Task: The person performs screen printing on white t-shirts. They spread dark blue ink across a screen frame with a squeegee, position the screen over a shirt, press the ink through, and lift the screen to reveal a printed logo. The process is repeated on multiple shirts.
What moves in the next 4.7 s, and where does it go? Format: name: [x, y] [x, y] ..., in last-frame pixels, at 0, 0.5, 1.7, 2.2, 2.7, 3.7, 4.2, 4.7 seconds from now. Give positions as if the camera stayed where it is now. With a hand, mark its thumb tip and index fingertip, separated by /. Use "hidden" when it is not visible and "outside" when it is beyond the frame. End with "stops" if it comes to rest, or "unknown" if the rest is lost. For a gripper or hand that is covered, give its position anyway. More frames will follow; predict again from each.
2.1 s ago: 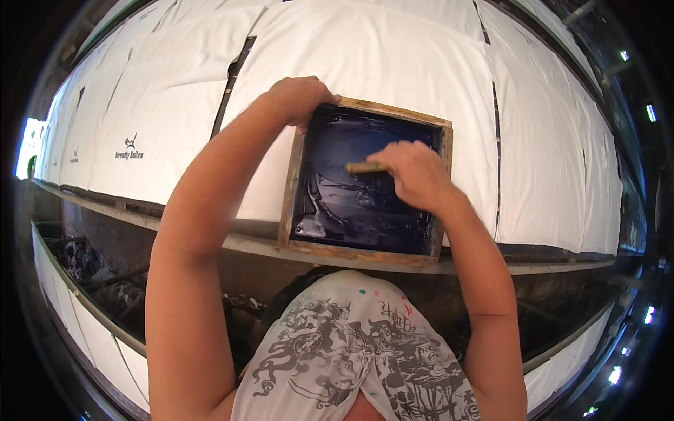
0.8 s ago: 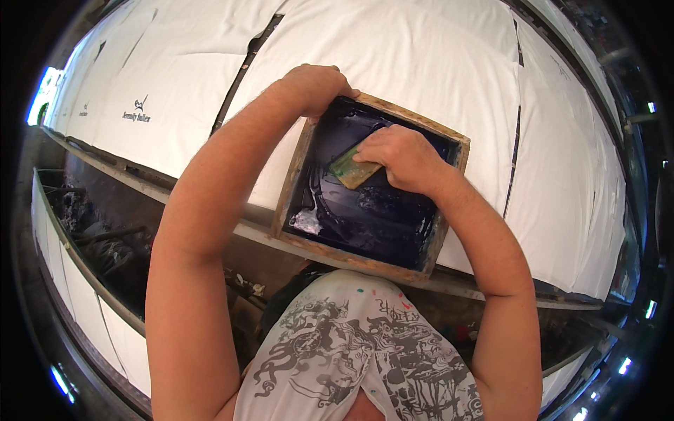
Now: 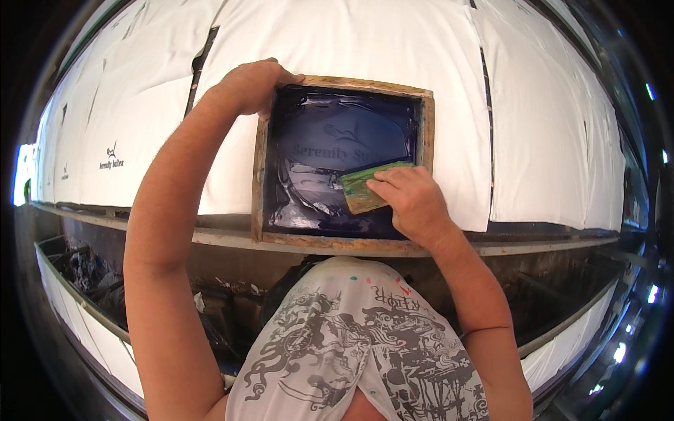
wooden screen printing frame: [344, 163] [348, 158] [346, 161] [346, 161] [348, 160] [375, 159] [497, 237] [524, 238]
green wooden squeegee: [376, 186] [350, 172] [312, 145] [371, 167] [366, 218] [400, 238] [484, 298] [509, 296]
left hand: [260, 111]/[299, 77] [268, 110]/[283, 72] [265, 151]/[271, 133] [261, 153]/[266, 135] [269, 152]/[270, 133] [281, 192]/[289, 180] [436, 254]/[452, 250] [487, 246]/[502, 244]
right hand: [390, 196]/[374, 183] [379, 171]/[354, 162] [336, 136]/[313, 138] [394, 169]/[370, 164] [373, 233]/[363, 212] [447, 241]/[461, 209] [514, 305]/[521, 280] [532, 311]/[537, 291]

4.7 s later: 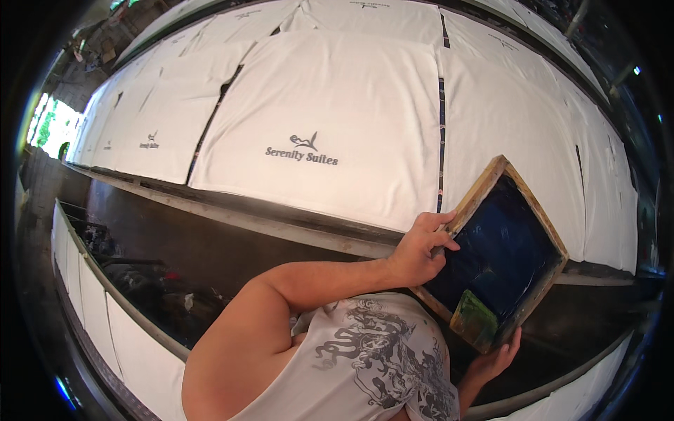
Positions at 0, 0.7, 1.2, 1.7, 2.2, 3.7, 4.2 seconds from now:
wooden screen printing frame: [491, 253] [511, 221] [513, 212] [512, 196] [479, 190] [222, 160] [205, 176]
green wooden squeegee: [474, 321] [510, 287] [502, 262] [465, 257] [499, 239] [250, 129] [225, 145]
left hand: [438, 255]/[454, 250] [468, 233]/[481, 219] [415, 259]/[424, 239] [355, 242]/[352, 222] [408, 234]/[381, 199] [211, 207]/[185, 215] [198, 209]/[179, 230]
right hand: [508, 346]/[519, 326] [544, 302]/[546, 284] [530, 264]/[528, 235] [512, 261]/[509, 227] [542, 231]/[529, 203] [493, 260]/[486, 247] [497, 265]/[490, 252]

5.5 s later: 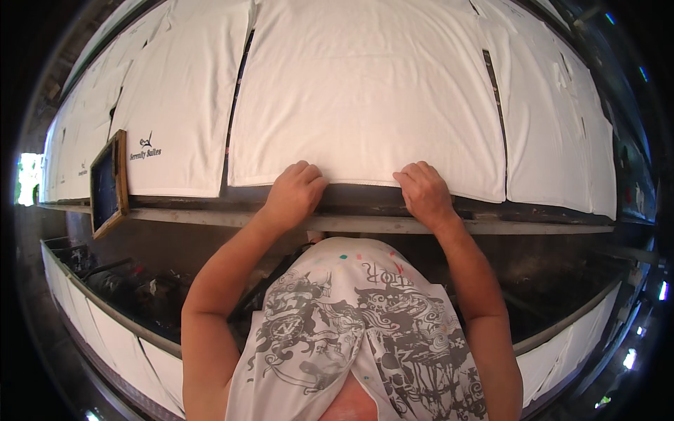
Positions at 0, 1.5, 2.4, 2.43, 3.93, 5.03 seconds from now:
white cloth: [366, 89] [373, 86] [362, 87] [362, 88] [357, 101] [382, 103]
left hand: [316, 190]/[323, 182] [327, 183]/[337, 171] [270, 153]/[278, 150] [266, 155]/[271, 151] [234, 182]/[221, 159] [315, 198]/[317, 195]
right hand: [402, 184]/[398, 178] [408, 189]/[406, 187] [416, 167]/[412, 163] [416, 170]/[411, 166] [456, 188]/[461, 186] [494, 190]/[506, 171]

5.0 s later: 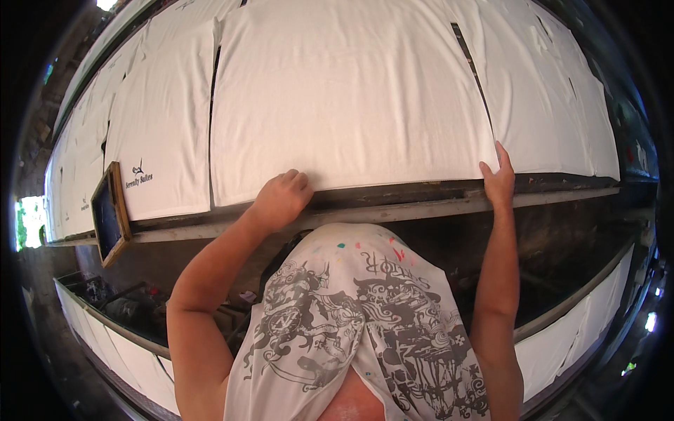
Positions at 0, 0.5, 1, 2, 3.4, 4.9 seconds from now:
white cloth: [350, 95] [350, 94] [340, 100] [343, 101] [348, 94] [319, 79]
left hand: [300, 199]/[302, 195] [309, 199]/[316, 188] [301, 200]/[307, 191] [306, 202]/[310, 197] [384, 177]/[391, 137] [333, 152]/[327, 115]
right hand: [484, 165]/[495, 143] [424, 178]/[421, 171] [396, 189]/[397, 188] [395, 193]/[395, 190] [446, 184]/[448, 185] [481, 165]/[487, 151]

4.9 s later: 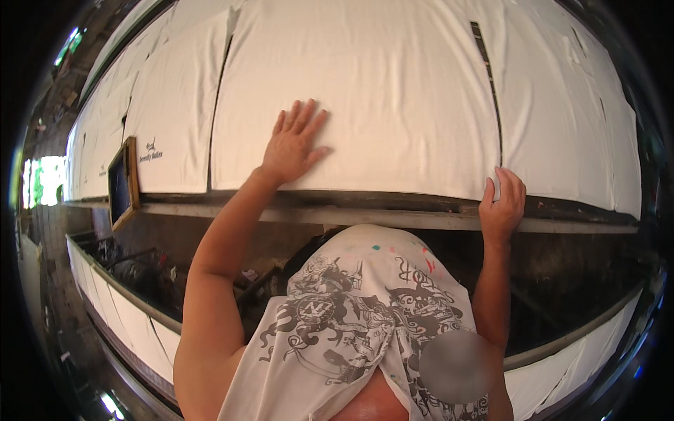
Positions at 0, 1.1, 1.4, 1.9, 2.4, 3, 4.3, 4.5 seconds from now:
wooden screen printing frame: [123, 183] [123, 183] [123, 183] [123, 183] [133, 183] [127, 180] [289, 100] [337, 116]
green wooden squeegee: hidden hidden [122, 166] [122, 166] [143, 158] [136, 168] [337, 164] [369, 180]
left hand: [328, 147]/[324, 110] [353, 164]/[349, 124] [354, 159]/[349, 126] [145, 188]/[126, 199] [137, 201]/[139, 223] [131, 206]/[132, 216] [224, 157]/[215, 134] [271, 152]/[257, 122]
right hand: [485, 179]/[493, 165] [396, 163]/[403, 121] [387, 128]/[391, 88] [405, 140]/[405, 108] [330, 146]/[333, 108] [312, 151]/[321, 120] [438, 136]/[408, 111] [446, 156]/[434, 135]

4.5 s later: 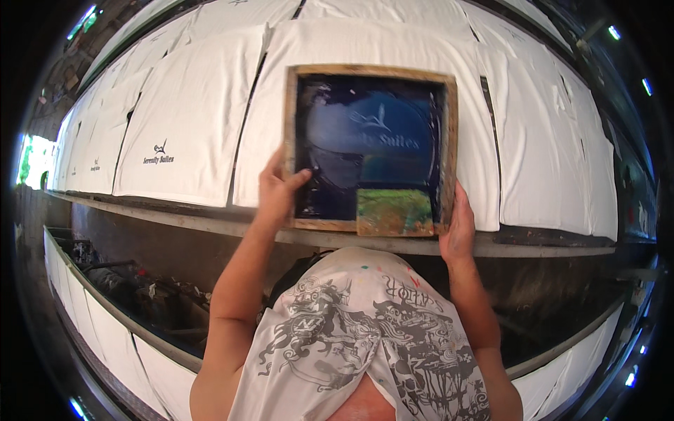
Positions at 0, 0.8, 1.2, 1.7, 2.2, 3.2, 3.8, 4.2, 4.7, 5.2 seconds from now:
wooden screen printing frame: [371, 151] [378, 164] [374, 166] [378, 167] [375, 169] [376, 168] [371, 165] [371, 164] [372, 167] [375, 175]
green wooden squeegee: [394, 212] [399, 222] [391, 221] [396, 222] [391, 213] [368, 198] [365, 145] [367, 152] [351, 149] [395, 173]
left hand: [307, 175]/[294, 143] [317, 187]/[308, 161] [307, 187]/[302, 162] [313, 187]/[306, 162] [314, 186]/[305, 161] [306, 183]/[316, 142] [310, 184]/[316, 144] [312, 183]/[318, 142] [306, 185]/[315, 143] [294, 185]/[308, 143]
right hand: [464, 194]/[450, 176] [450, 205]/[447, 195] [434, 207]/[441, 194] [435, 211]/[446, 197] [410, 230]/[399, 215] [377, 207]/[367, 193] [383, 152]/[368, 139] [393, 156]/[373, 143] [372, 146]/[354, 141] [407, 169]/[396, 167]

